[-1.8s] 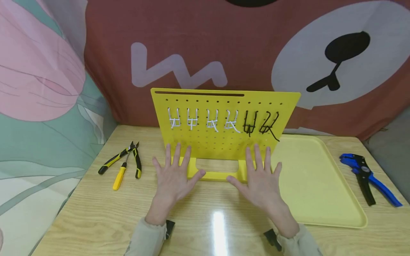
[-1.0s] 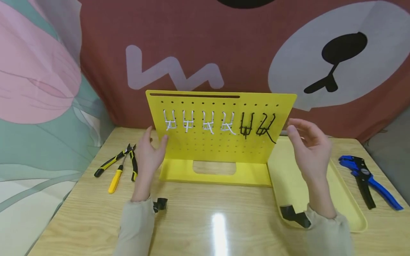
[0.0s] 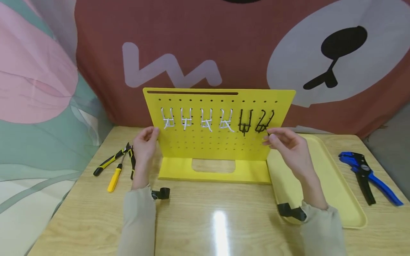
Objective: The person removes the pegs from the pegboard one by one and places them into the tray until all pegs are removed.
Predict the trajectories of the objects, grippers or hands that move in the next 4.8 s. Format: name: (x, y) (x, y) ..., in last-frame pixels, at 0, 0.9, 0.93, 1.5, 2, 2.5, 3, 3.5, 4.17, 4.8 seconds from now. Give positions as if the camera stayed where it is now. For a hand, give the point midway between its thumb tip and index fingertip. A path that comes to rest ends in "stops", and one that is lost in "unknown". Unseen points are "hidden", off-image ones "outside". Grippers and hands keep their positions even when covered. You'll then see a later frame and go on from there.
black wire peg hook: (263, 124) (262, 126) (262, 126) (270, 135) (280, 145) (287, 146) (278, 151) (278, 152) (277, 153) (274, 150)
right hand: (271, 135) (272, 139) (272, 138) (290, 139) (301, 140) (301, 137) (290, 140) (288, 141) (288, 140) (294, 144)

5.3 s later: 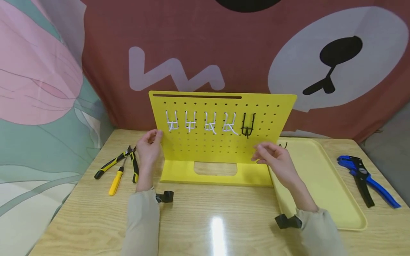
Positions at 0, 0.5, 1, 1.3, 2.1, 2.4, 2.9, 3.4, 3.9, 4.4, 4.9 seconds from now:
black wire peg hook: (247, 127) (247, 127) (247, 126) (247, 126) (250, 129) (252, 135) (257, 152) (272, 165) (300, 155) (303, 151) (296, 157)
right hand: (259, 148) (254, 136) (248, 137) (247, 137) (253, 139) (260, 141) (270, 149) (287, 157) (315, 145) (316, 140) (304, 145)

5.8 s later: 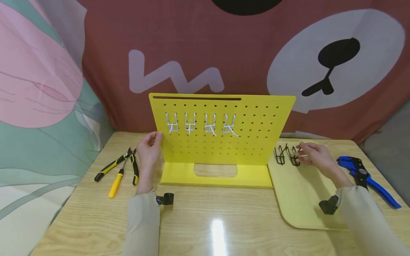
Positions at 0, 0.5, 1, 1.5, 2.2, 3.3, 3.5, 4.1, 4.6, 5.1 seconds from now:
white wire peg hook: (229, 127) (229, 127) (229, 127) (229, 127) (228, 126) (228, 127) (228, 129) (234, 140) (246, 149) (261, 154)
right hand: (300, 146) (299, 130) (274, 140) (255, 136) (233, 135) (232, 138) (232, 139) (242, 142) (256, 149) (272, 152)

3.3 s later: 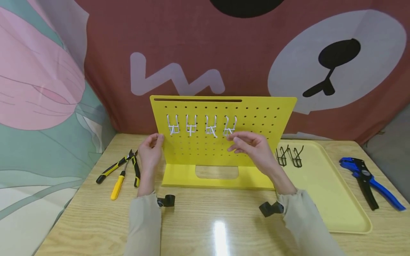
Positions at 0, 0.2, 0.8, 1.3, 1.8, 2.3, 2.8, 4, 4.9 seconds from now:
white wire peg hook: (229, 128) (229, 130) (235, 141) (247, 151) (263, 156) (290, 153) (314, 151) (309, 158) (309, 159)
right hand: (233, 139) (233, 141) (243, 144) (257, 150) (273, 153) (302, 149) (325, 146) (316, 150) (315, 136)

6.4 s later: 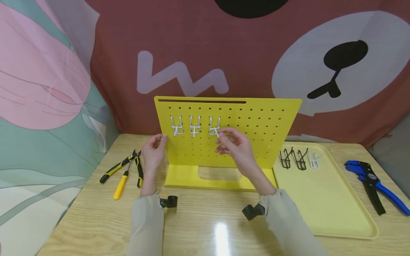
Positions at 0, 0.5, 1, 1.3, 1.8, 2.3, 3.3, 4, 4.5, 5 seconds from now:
white wire peg hook: (214, 128) (214, 128) (214, 128) (215, 127) (223, 131) (237, 149) (282, 167) (294, 181) stops
right hand: (221, 135) (217, 136) (214, 139) (215, 138) (228, 137) (248, 145) (293, 160) (302, 174) (300, 176) (300, 172)

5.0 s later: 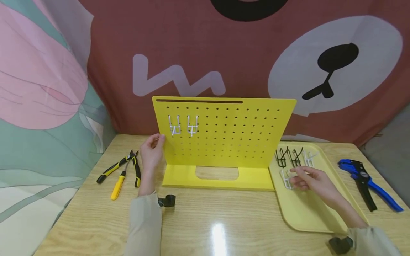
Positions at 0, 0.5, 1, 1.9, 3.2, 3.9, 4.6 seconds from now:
white wire peg hook: (192, 127) (192, 127) (192, 127) (192, 127) (191, 127) (197, 145) (232, 154)
right hand: (295, 171) (290, 153) (256, 138) (199, 134) (188, 137) (203, 145) (240, 151)

